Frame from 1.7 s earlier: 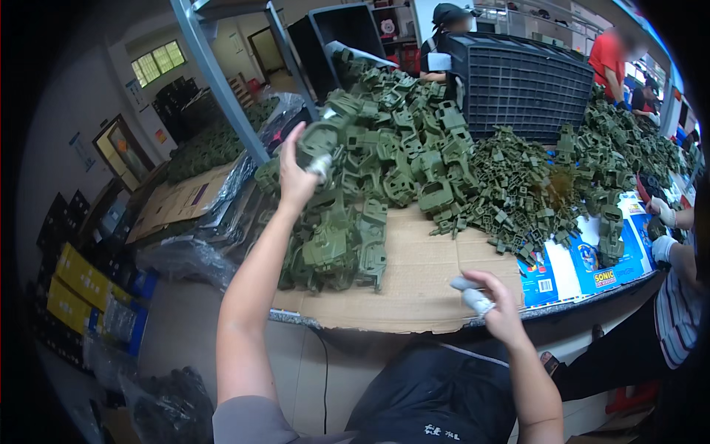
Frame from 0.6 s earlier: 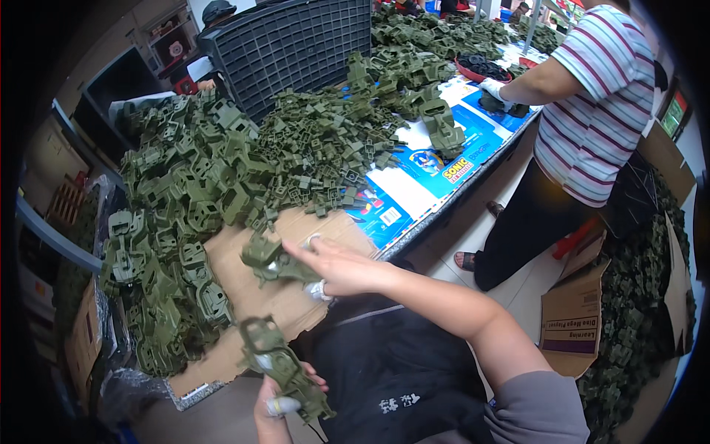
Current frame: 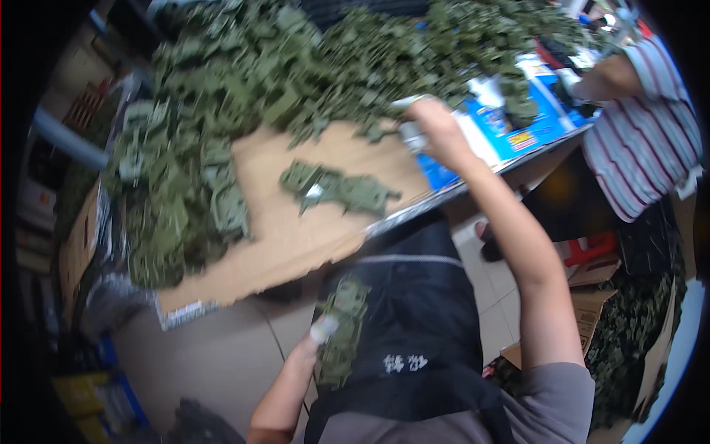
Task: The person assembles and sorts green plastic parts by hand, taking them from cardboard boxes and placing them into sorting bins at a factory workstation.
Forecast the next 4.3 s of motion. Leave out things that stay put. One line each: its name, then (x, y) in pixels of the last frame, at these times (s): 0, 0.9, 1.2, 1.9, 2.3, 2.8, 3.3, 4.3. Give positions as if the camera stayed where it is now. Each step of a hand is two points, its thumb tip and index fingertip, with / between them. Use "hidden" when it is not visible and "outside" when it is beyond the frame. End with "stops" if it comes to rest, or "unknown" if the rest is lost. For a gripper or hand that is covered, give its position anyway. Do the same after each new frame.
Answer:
green plastic toy vehicle body half: (342, 331) (362, 340) (361, 334) (356, 327) (369, 328) (372, 333) (373, 332) (289, 281)
green plastic toy vehicle body half: (338, 189) (338, 189) (338, 189) (338, 189) (338, 189) (338, 189) (338, 189) (324, 284)
small green plastic insert: (402, 113) (386, 314) (385, 308) hidden hidden hidden hidden hidden
small green plastic insert: hidden hidden hidden (412, 122) (405, 218) (387, 349) (386, 349) hidden
left hand: (327, 310)/(348, 312) (378, 340)/(380, 315) (377, 340)/(377, 312) (338, 310)/(361, 313) (353, 314)/(376, 316) (363, 314)/(370, 311) (364, 313)/(370, 309) (325, 302)/(290, 276)
right hand: (416, 133)/(410, 118) (406, 322)/(389, 315) (405, 311)/(387, 305) (419, 146)/(412, 129) (472, 177)/(455, 159) (415, 354)/(397, 351) (408, 353)/(395, 350) (361, 329)/(359, 280)

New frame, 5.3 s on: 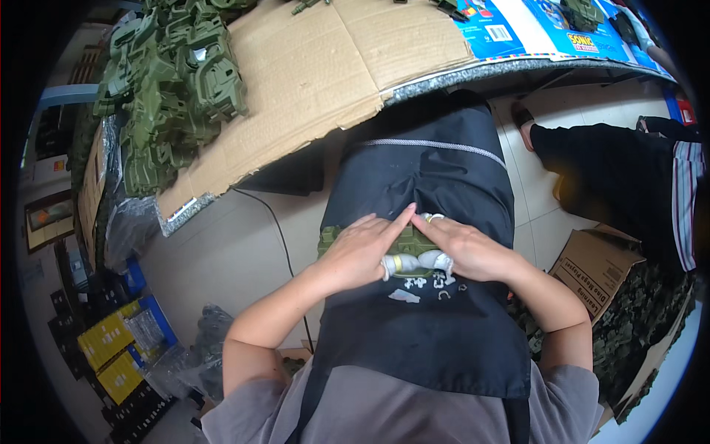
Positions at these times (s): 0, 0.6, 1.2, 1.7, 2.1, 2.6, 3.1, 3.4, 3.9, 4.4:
green plastic toy vehicle body half: (397, 249) (397, 250) (398, 254) (399, 248) (376, 242) (357, 227) (396, 210) (416, 227) (384, 183) (276, 156)
green plastic toy vehicle body half: (406, 241) (403, 242) (404, 246) (405, 239) (379, 233) (371, 225) (411, 215) (435, 227) (386, 169) (248, 167)
left hand: (387, 260)/(410, 207) (381, 254)/(407, 218) (386, 271)/(415, 217) (382, 248)/(413, 214) (346, 256)/(344, 194) (361, 230)/(366, 183) (349, 220)/(328, 134) (409, 232)/(403, 149) (348, 247)/(285, 134) (293, 211)/(223, 163)
right hand: (445, 253)/(414, 213) (429, 255)/(414, 220) (430, 262)/(420, 226) (433, 250)/(415, 221) (429, 247)/(422, 215) (390, 232)/(361, 172) (419, 204)/(434, 132) (454, 251)/(427, 185) (444, 191)/(437, 96) unknown

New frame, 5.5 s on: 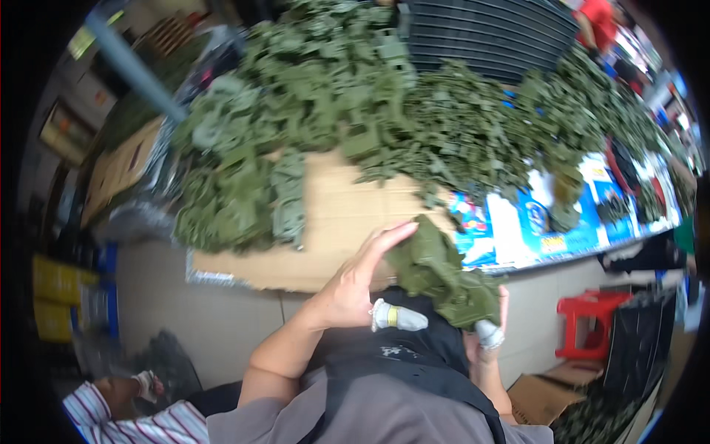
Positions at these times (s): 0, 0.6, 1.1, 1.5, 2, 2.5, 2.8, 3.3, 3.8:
green plastic toy vehicle body half: (439, 277) (599, 199) (587, 191) (579, 185) hidden hidden hidden hidden hidden
green plastic toy vehicle body half: (444, 271) (600, 195) (588, 186) (579, 180) hidden hidden hidden hidden hidden
green plastic toy vehicle body half: hidden hidden hidden (247, 208) (384, 326) (354, 225) (349, 225) (342, 226) (369, 252)
green plastic toy vehicle body half: hidden hidden hidden (242, 194) (397, 315) (371, 221) (410, 202) (399, 242) (399, 242)
small green plastic insert: hidden hidden hidden hidden hidden hidden hidden (463, 202) (412, 246)
left hand: (417, 313)/(412, 227) (333, 242)/(305, 178) (293, 227)/(239, 193) (262, 218)/(224, 199) (331, 347)/(384, 300) (351, 271)/(320, 224) (314, 213)/(344, 205) (323, 198)/(361, 200) (381, 252)/(394, 225)
right hand: (481, 322)/(492, 284) (613, 199)/(625, 198) (602, 176)/(606, 163) (587, 213)/(592, 192) (425, 326)/(386, 284) (383, 281)/(405, 221) (402, 252)/(427, 200) (453, 225)/(457, 213) (435, 270)/(425, 248)

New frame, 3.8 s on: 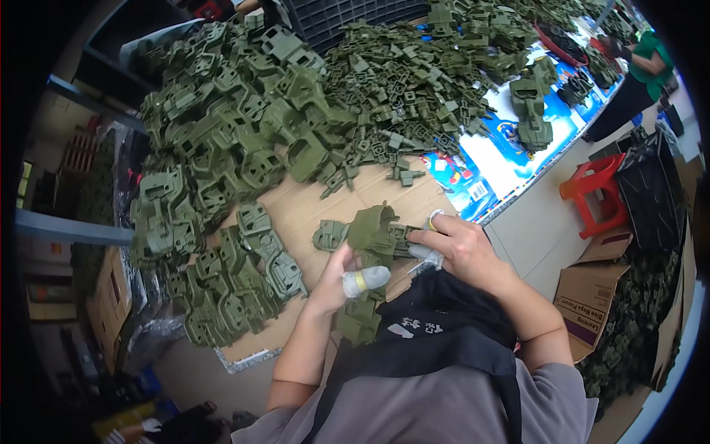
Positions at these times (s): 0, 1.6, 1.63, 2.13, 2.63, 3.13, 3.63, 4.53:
green plastic toy vehicle body half: (366, 266) (338, 232) (337, 233) (358, 234) (357, 228) (336, 218) (334, 238) (443, 268)
green plastic toy vehicle body half: (346, 236) (346, 236) (346, 236) (346, 236) (346, 236) (346, 236) (422, 178) (393, 193)
small green plastic insert: hidden (406, 170) (405, 172) (382, 255) (377, 256) hidden hidden hidden
left hand: (377, 262)/(372, 225) (307, 215)/(345, 203) (307, 215)/(345, 203) (335, 211)/(361, 204) (341, 208)/(358, 199) (306, 212)/(340, 202) (299, 240)/(325, 217) (415, 263)/(433, 228)
right hand: (436, 247)/(415, 234) (421, 181)/(422, 171) (420, 185)/(420, 174) (424, 263)/(389, 257) (413, 263)/(384, 258) (418, 176)/(392, 163) (426, 245)/(433, 199) (448, 320)/(488, 293)

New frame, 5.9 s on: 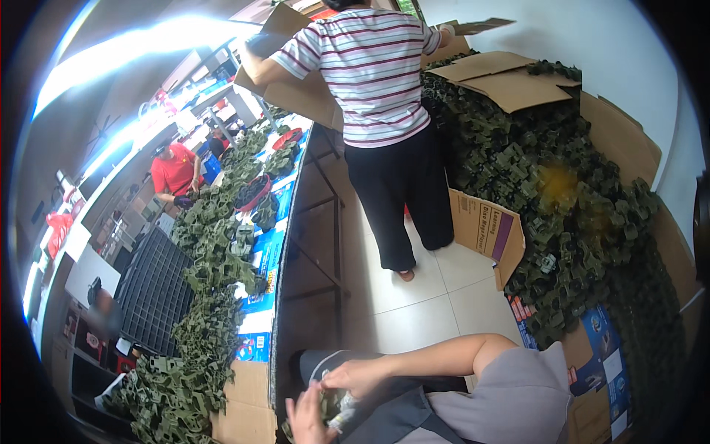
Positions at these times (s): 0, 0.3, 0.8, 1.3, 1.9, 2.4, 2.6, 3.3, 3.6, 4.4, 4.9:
green plastic toy vehicle body half: (330, 408) (345, 413) (348, 411) (351, 412) (349, 413) (353, 413) (355, 416) (354, 416) (353, 417) (357, 415) (360, 411)
green plastic toy vehicle body half: (332, 402) (347, 407) (349, 406) (352, 402) (350, 404) (354, 404) stops
left hand: (332, 418)/(304, 386) (347, 421)/(328, 393) (350, 423)/(334, 397) (351, 417)/(335, 387) (352, 414)/(340, 387) (356, 412)/(345, 387) (357, 415)/(346, 389) (358, 417)/(347, 389) (356, 417)/(347, 390) (360, 417)/(348, 391) (352, 421)/(313, 395)
right hand: (341, 398)/(318, 386) (362, 402)/(338, 400) (360, 404)/(343, 402) (372, 389)/(343, 387) (372, 387)/(349, 388) (374, 386)/(352, 388) (377, 388)/(355, 388) (382, 391)/(354, 391) (378, 389)/(355, 389) (382, 388)/(359, 389) (374, 395)/(355, 388)

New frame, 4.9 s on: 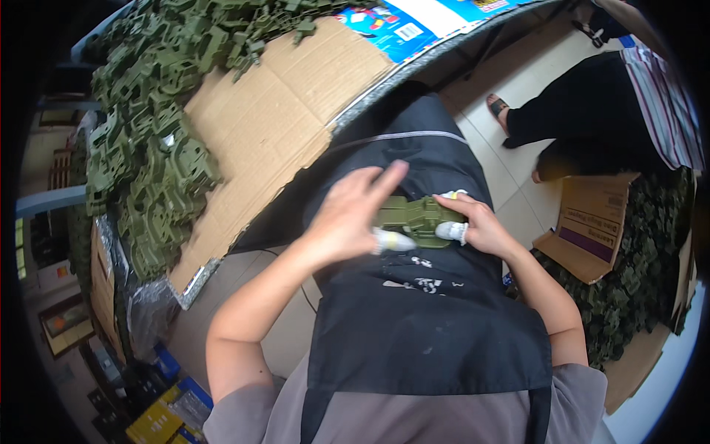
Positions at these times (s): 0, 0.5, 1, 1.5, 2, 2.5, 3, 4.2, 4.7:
green plastic toy vehicle body half: (410, 224) (403, 229) (398, 224) (405, 200) (388, 171) (397, 153) (380, 38) (350, 43) (348, 68)
green plastic toy vehicle body half: (410, 214) (403, 220) (395, 214) (409, 187) (387, 158) (395, 139) (379, 28) (351, 32) (345, 52)
left hand: (399, 236)/(401, 162) (364, 256)/(363, 208) (366, 238)/(361, 191) (412, 219)/(408, 153) (355, 204)/(306, 121) (375, 194)/(322, 104) (336, 63)/(278, 26) (342, 41)/(257, 25) (273, 121)/(224, 46)
right hand: (446, 231)/(436, 197) (381, 237)/(356, 200) (396, 211)/(356, 188) (434, 203)/(405, 135) (440, 173)/(429, 112) (449, 161)/(438, 100) (446, 21)/(424, 17) (416, 78)/(415, 48) (431, 96)/(433, 30)

